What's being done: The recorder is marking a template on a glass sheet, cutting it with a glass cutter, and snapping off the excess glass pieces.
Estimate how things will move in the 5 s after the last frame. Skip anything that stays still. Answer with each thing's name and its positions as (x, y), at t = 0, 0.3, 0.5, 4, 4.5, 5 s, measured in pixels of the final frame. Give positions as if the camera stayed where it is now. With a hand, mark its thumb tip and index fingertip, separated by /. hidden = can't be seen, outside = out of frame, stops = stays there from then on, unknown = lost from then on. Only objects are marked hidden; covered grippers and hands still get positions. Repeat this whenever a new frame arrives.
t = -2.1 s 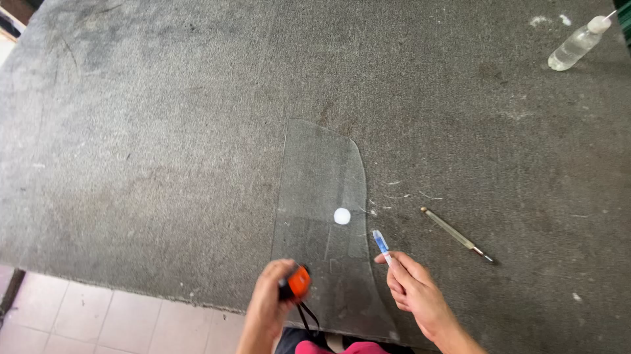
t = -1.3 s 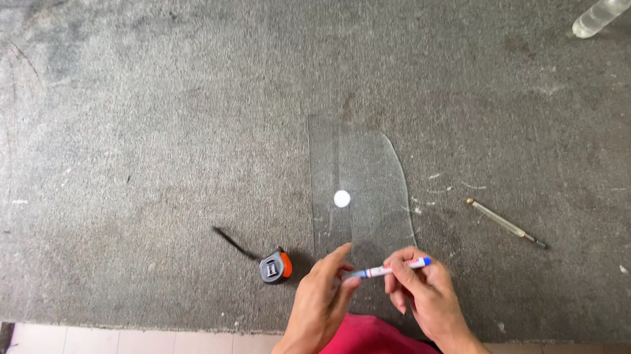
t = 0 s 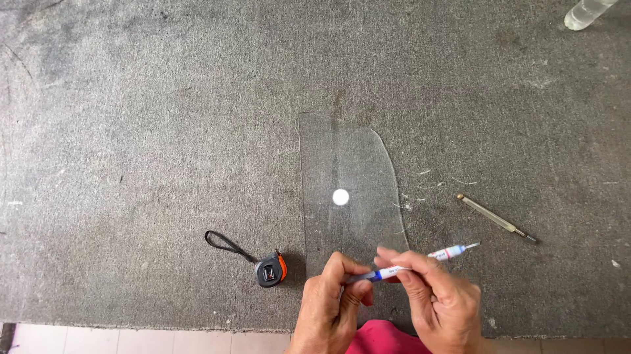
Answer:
orange and black tape measure: (270, 270) (270, 270) (270, 270) (269, 269) (407, 242) (455, 134)
white and blue marker pen: (419, 263) (400, 248) (421, 224) (391, 216) (428, 222) (467, 121)
translucent blue marker cap: (361, 278) (357, 260) (390, 247) hidden (431, 254) (461, 150)
left hand: (369, 280)/(362, 277) (366, 263)/(360, 258) (330, 230)/(318, 205) (271, 259)/(260, 258) (391, 238)/(387, 235) (304, 146)/(295, 146)
right hand: (400, 268)/(396, 255) (392, 258)/(386, 243) (397, 233)/(404, 219) (382, 239)/(378, 224) (402, 249)/(403, 218) (462, 145)/(456, 129)

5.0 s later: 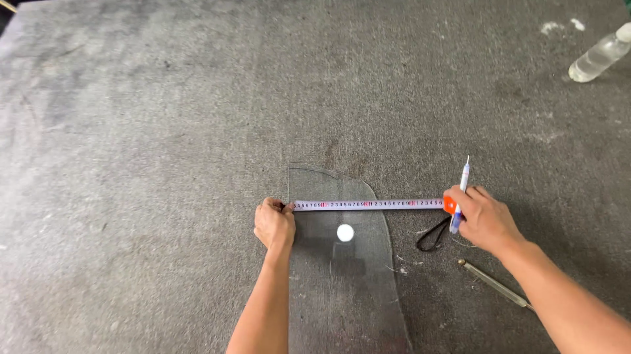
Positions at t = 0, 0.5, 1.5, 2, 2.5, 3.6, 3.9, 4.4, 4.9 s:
orange and black tape measure: (450, 204) (442, 194) (441, 202) (462, 172) stops
white and blue marker pen: (461, 193) (450, 181) (449, 183) (378, 162) (353, 150) (371, 158) (381, 160) (399, 175) (392, 178)
translucent blue marker cap: (456, 223) (444, 211) (445, 217) (408, 148) (372, 130) (389, 136) (400, 140) (425, 163) (418, 167)
left hand: (291, 206)/(281, 206) (296, 201)/(284, 198) (338, 228)/(313, 204) (326, 232)/(300, 209) (326, 229)/(301, 205) (328, 229)/(305, 203) stops
right hand: (457, 218)/(450, 200) (449, 204)/(435, 184) (431, 210)/(432, 191) (373, 163)/(365, 164) (342, 158)/(342, 158) (360, 167)/(359, 168) (369, 170)/(369, 171) (383, 181)/(382, 181) (378, 183)/(376, 183)

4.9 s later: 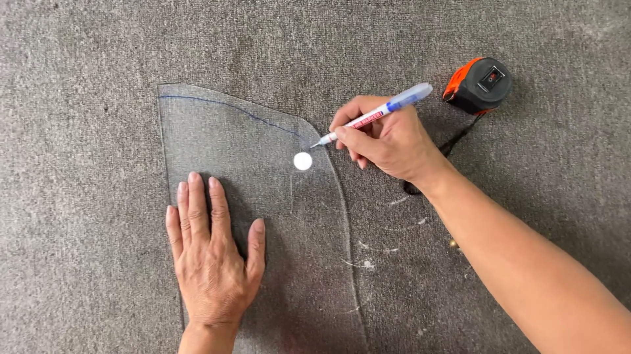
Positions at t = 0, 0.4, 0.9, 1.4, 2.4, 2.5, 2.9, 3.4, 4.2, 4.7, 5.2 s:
white and blue marker pen: (363, 121) (368, 130) (378, 151) (385, 183) (408, 230) (406, 234) (407, 241) (408, 260) (416, 302) (423, 341) outside
translucent blue marker cap: (411, 96) (416, 103) (423, 125) (432, 159) (463, 221) (461, 224) (464, 233) (462, 251) (467, 291) (471, 327) outside
left hand: (258, 221)/(210, 180) (260, 220)/(211, 179) (261, 220)/(213, 180) (261, 222)/(214, 183) (261, 229)/(211, 191) (242, 247)/(192, 209) (211, 348)/(146, 303) (223, 341)/(154, 296) (227, 343)/(156, 297) stops
right hand: (338, 133)/(335, 132) (343, 143)/(341, 143) (353, 162)/(350, 162) (361, 194)/(359, 194) (379, 238)/(374, 235) (381, 238)/(377, 233) (382, 247)/(378, 243) (381, 270)/(377, 264) (392, 316)/(385, 309) (399, 353)/(395, 349) outside

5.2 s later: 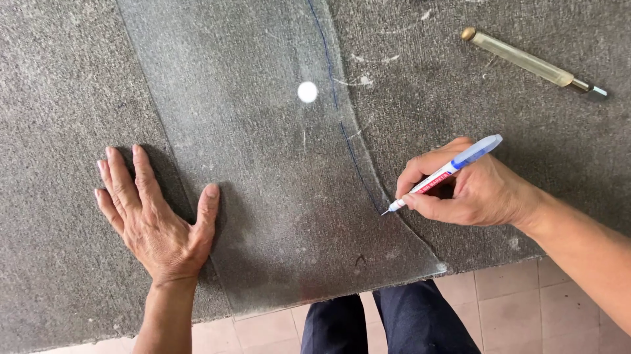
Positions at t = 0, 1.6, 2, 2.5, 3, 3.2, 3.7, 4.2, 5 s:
white and blue marker pen: (431, 182) (468, 110) (534, 60) (526, 4) outside outside (516, 11) outside outside
translucent blue marker cap: (478, 150) (422, 150) (446, 112) (475, 80) (423, 76) (430, 78) (462, 75) outside outside
brass-ended glass cutter: (531, 63) (531, 63) (531, 63) (531, 63) (531, 63) (531, 63) (531, 63) (487, 38) outside
right hand: (409, 204)/(405, 201) (477, 141)/(471, 110) (606, 75)/(601, 13) outside outside outside outside/(526, 17) (511, 47)/(537, 11) outside

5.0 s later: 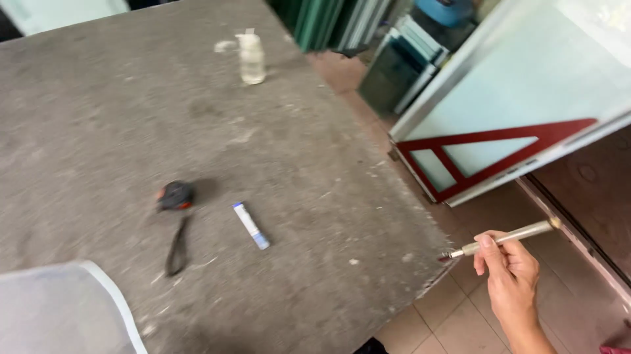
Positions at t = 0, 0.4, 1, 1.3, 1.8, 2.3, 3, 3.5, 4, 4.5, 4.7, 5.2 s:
brass-ended glass cutter: (503, 239) (504, 211) (419, 227) (416, 228) hidden hidden (230, 280) outside outside outside outside outside
left hand: (212, 332)/(189, 321) (375, 184)/(361, 156) (390, 155)/(371, 132) (395, 150)/(375, 127) (411, 175)/(402, 162) outside outside outside outside outside outside outside
right hand: (482, 237)/(473, 237) (493, 210)/(485, 210) (415, 227)/(409, 225) (412, 228)/(405, 226) unknown

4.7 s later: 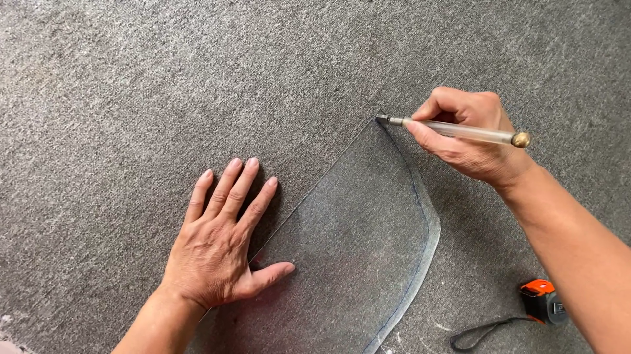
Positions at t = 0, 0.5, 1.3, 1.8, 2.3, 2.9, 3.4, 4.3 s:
brass-ended glass cutter: (456, 130) (457, 132) (453, 140) (460, 152) (471, 167) (475, 188) (478, 212) (493, 258)
right hand: (408, 126)/(419, 126) (408, 126)/(419, 128) (410, 132)/(423, 137) (416, 142)/(430, 147) (424, 153)/(440, 159) (432, 170)/(447, 178) (437, 191)/(451, 199) (454, 229)/(465, 239)

